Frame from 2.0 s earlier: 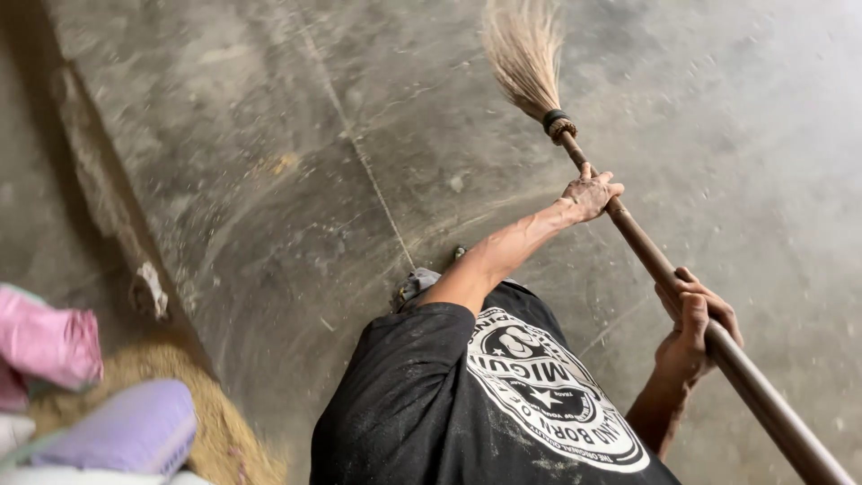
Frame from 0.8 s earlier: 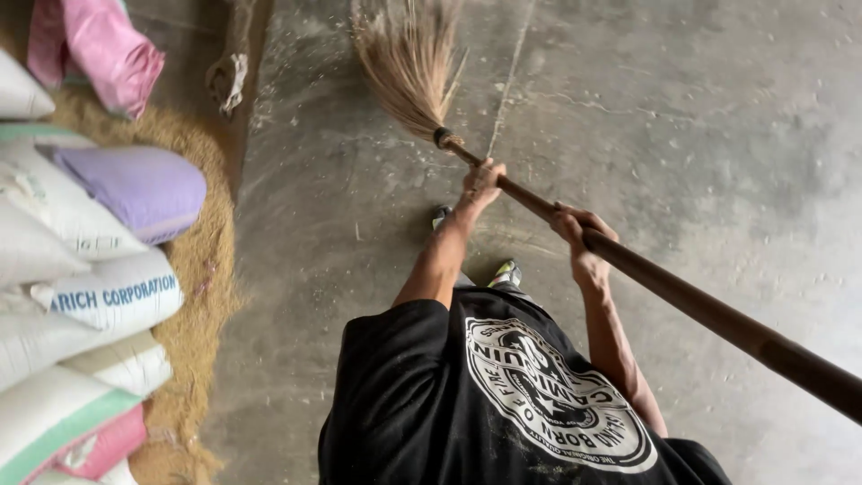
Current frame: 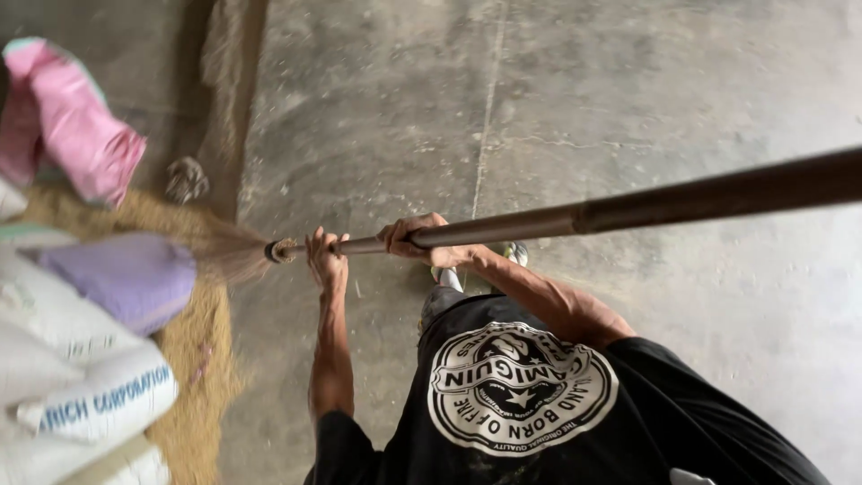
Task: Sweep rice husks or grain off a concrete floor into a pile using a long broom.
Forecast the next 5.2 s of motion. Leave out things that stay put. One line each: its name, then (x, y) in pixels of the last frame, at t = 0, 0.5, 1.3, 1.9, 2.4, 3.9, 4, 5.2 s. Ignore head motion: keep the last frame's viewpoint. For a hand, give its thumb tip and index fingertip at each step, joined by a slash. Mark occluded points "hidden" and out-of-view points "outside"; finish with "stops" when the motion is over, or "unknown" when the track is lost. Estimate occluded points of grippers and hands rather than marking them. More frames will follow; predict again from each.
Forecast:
long wooden-handled broom: (364, 245) (513, 196) (784, 284) (750, 315) (758, 213) (358, 161) (378, 149) (802, 185)
left hand: (349, 235)/(337, 240) (483, 169)/(471, 171) (756, 256)/(759, 253) (717, 310)/(722, 314) (730, 206)/(741, 208) (345, 168)/(335, 177) (358, 154)/(349, 165) (758, 175)/(762, 174)
right hand: (396, 247)/(399, 246) (576, 222)/(570, 220) (848, 345)/(833, 335) (808, 333)/(794, 329) (805, 214)/(795, 214) (380, 127)/(377, 135) (406, 110)/(404, 118) outside

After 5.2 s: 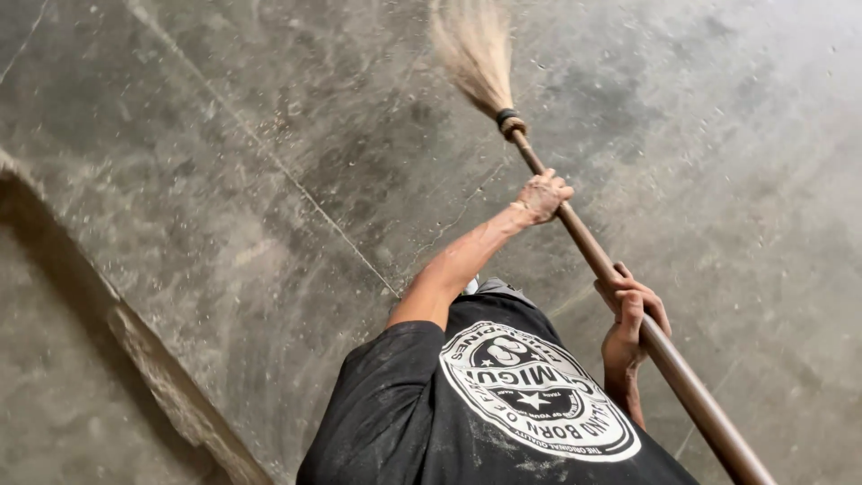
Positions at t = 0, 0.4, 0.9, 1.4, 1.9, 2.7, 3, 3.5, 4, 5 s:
long wooden-handled broom: (582, 236) (620, 254) (526, 209) (369, 251) (279, 356) (223, 443) (227, 343) (392, 189) (533, 245) (386, 166)
left hand: (563, 201)/(564, 197) (610, 236)/(616, 236) (516, 197)/(521, 192) (369, 246)/(364, 240) (286, 350)/(281, 347) (235, 435)/(229, 435) (226, 330)/(223, 334) (392, 168)/(392, 159) (544, 231)/(549, 230) (386, 158)/(388, 155)
right hand: (637, 295)/(623, 293) (650, 281)/(645, 277) (541, 219)/(537, 221) (369, 253)/(369, 254) (264, 368)/(266, 365) (194, 459)/(199, 460) (212, 356)/(220, 354) (396, 218)/(399, 220) (532, 284)/(531, 285) (385, 163)/(383, 162)

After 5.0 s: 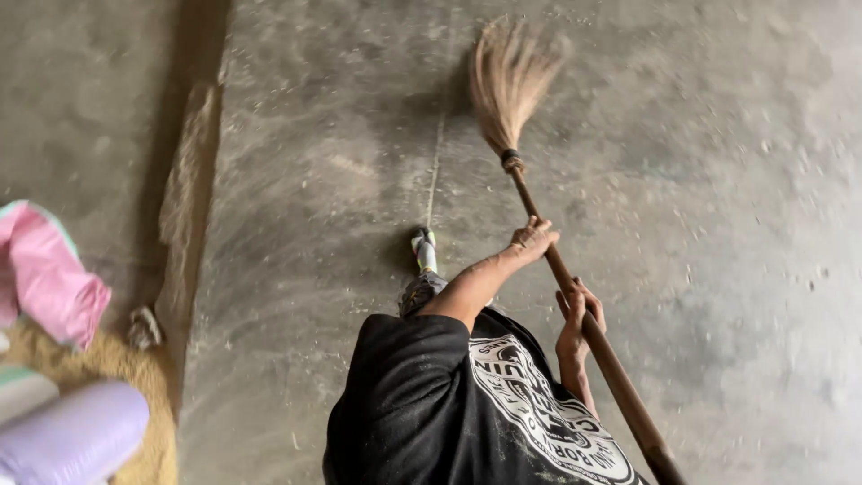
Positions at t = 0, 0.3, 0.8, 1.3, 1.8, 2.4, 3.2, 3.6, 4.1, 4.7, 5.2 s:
long wooden-handled broom: (558, 267) (442, 202) (301, 209) (330, 170) (532, 139) (684, 289) (645, 238) (578, 91) (372, 39) (250, 87) outside
left hand: (552, 244)/(554, 242) (434, 191)/(434, 182) (291, 197)/(268, 199) (317, 156)/(297, 154) (522, 114)/(513, 99) (680, 271)/(692, 271) (626, 229)/(631, 230) (559, 100)/(563, 87) (368, 54)/(361, 49) (252, 116)/(240, 114) (354, 3)/(341, 3)
right hand: (580, 295)/(576, 288) (459, 215)/(456, 211) (321, 209)/(330, 211) (376, 164)/(379, 174) (580, 197)/(570, 200) (703, 330)/(690, 326) (695, 249)/(684, 247) (617, 70)/(611, 76) (381, 3)/(379, 8) (238, 42)/(243, 48) outside

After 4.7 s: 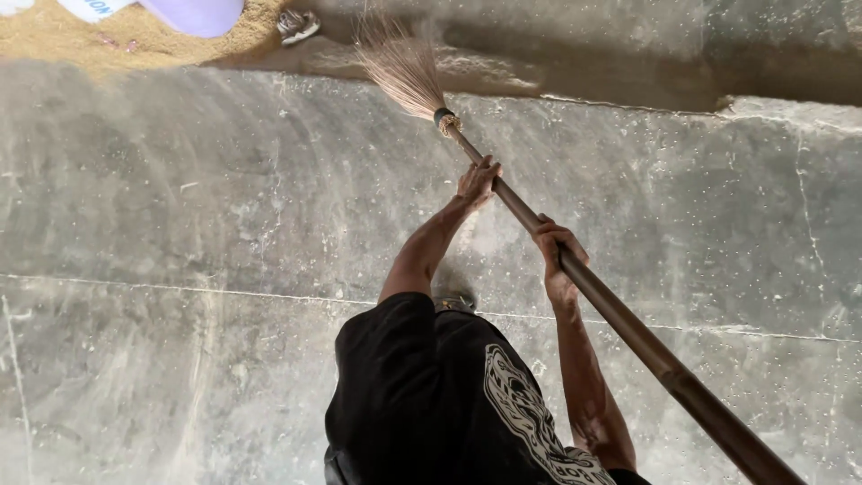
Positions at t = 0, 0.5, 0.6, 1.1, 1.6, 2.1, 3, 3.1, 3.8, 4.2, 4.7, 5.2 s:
long wooden-handled broom: (517, 206) (620, 318) (639, 369) outside outside outside (667, 337) (661, 312) (600, 190) (671, 231) (771, 456) outside
left hand: (498, 182)/(498, 173) (611, 286)/(611, 274) (634, 332)/(636, 319) outside outside outside (652, 308)/(651, 307) (645, 282)/(644, 281) (561, 164)/(565, 156) (639, 199)/(641, 189) (755, 416)/(766, 412) outside
right hand: (546, 235)/(542, 235) (649, 377)/(641, 374) (662, 444)/(651, 445) outside outside outside (704, 382)/(700, 382) (700, 351)/(697, 351) (660, 219)/(661, 224) (731, 281)/(728, 286) outside outside

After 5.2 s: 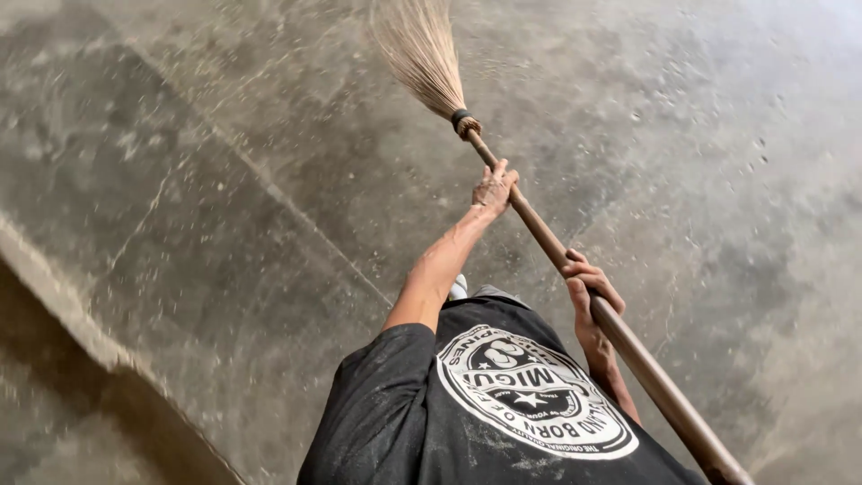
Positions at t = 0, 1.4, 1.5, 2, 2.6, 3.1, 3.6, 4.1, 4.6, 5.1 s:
long wooden-handled broom: (536, 226) (451, 218) (413, 221) (249, 319) (190, 475) (176, 359) (268, 182) (406, 129) (510, 181) (463, 165)
left hand: (509, 190)/(513, 181) (440, 205)/(441, 197) (404, 213)/(401, 203) (249, 313)/(247, 311) (211, 468)/(208, 479) (186, 351)/(176, 360) (263, 175)/(253, 175) (406, 114)/(400, 106) (519, 166)/(525, 160) (469, 160)/(475, 155)
right hand: (573, 281)/(570, 283) (480, 237)/(479, 241) (434, 234)/(436, 239) (236, 324)/(234, 325) (153, 478)/(155, 482) (149, 370)/(155, 367) (273, 185)/(280, 188) (408, 148)/(407, 151) (500, 201)/(495, 202) (460, 171)/(456, 178)

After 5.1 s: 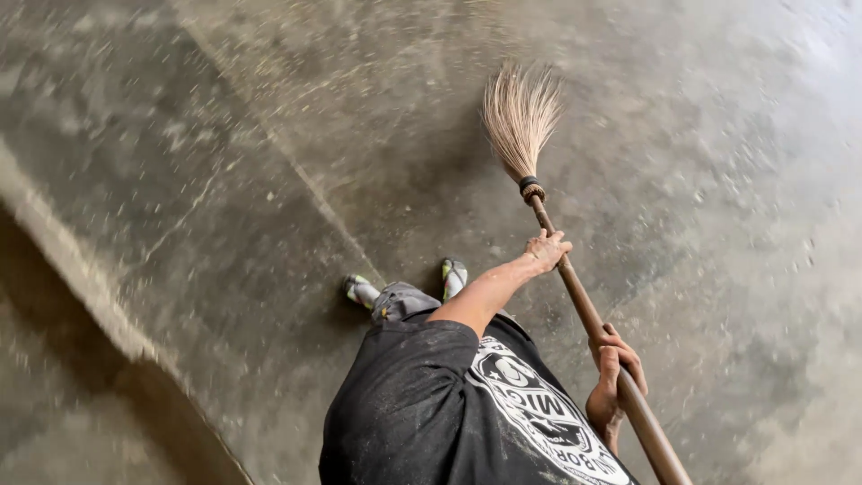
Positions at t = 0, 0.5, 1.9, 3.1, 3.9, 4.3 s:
long wooden-handled broom: (575, 288) (398, 228) (135, 430) (445, 178) (512, 197) (401, 145)
left hand: (561, 256)/(567, 251) (390, 210)/(385, 204) (155, 426)/(148, 428) (430, 142)/(436, 136) (513, 184)/(521, 182) (401, 139)/(404, 131)
right hand: (612, 347)/(603, 350) (418, 255)/(421, 261) (86, 449)/(91, 443) (462, 214)/(458, 215) (518, 210)/(517, 212) (399, 141)/(397, 144)

